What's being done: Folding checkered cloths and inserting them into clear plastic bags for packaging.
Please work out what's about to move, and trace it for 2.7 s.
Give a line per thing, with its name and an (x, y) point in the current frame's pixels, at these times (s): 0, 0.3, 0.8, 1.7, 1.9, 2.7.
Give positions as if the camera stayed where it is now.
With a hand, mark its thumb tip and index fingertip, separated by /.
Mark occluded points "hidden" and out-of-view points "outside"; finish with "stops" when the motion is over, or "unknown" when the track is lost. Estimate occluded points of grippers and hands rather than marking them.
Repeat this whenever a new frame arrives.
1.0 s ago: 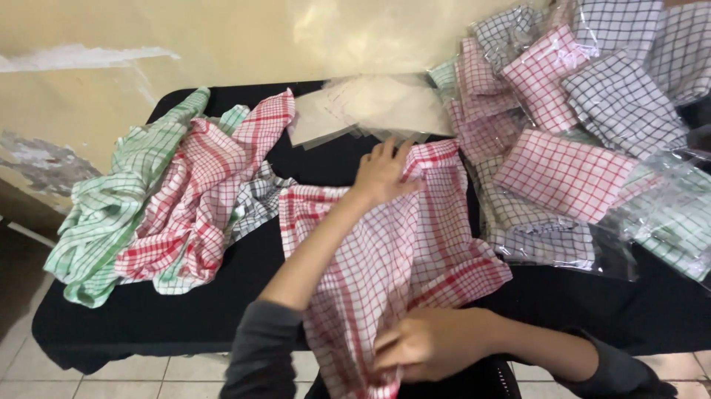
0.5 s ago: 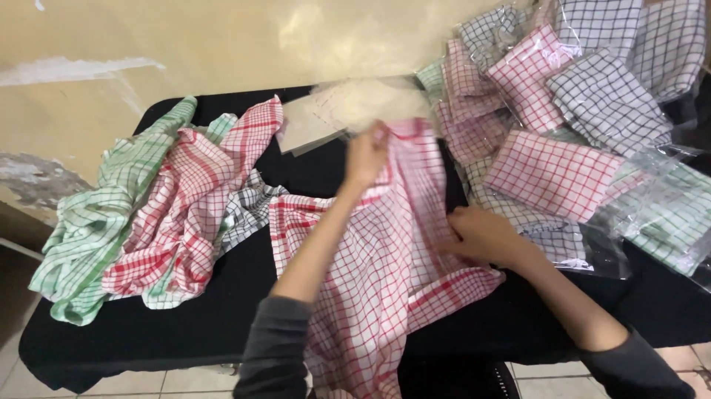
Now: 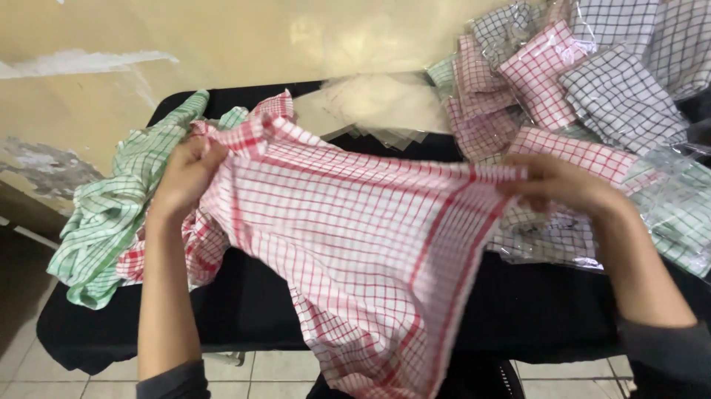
red and white checkered cloth: (361, 238) (369, 181) (386, 192) (389, 241) (387, 230) (371, 224)
left hand: (230, 145)/(233, 155) (255, 122)/(259, 122) (315, 256)/(326, 228) (262, 334)/(271, 304) (255, 249)/(265, 242) (235, 244)/(250, 257)
right hand: (507, 187)/(492, 178) (471, 107)/(482, 89) (433, 304)/(419, 270) (561, 296)/(559, 301) (526, 215)/(528, 219) (501, 248)/(491, 226)

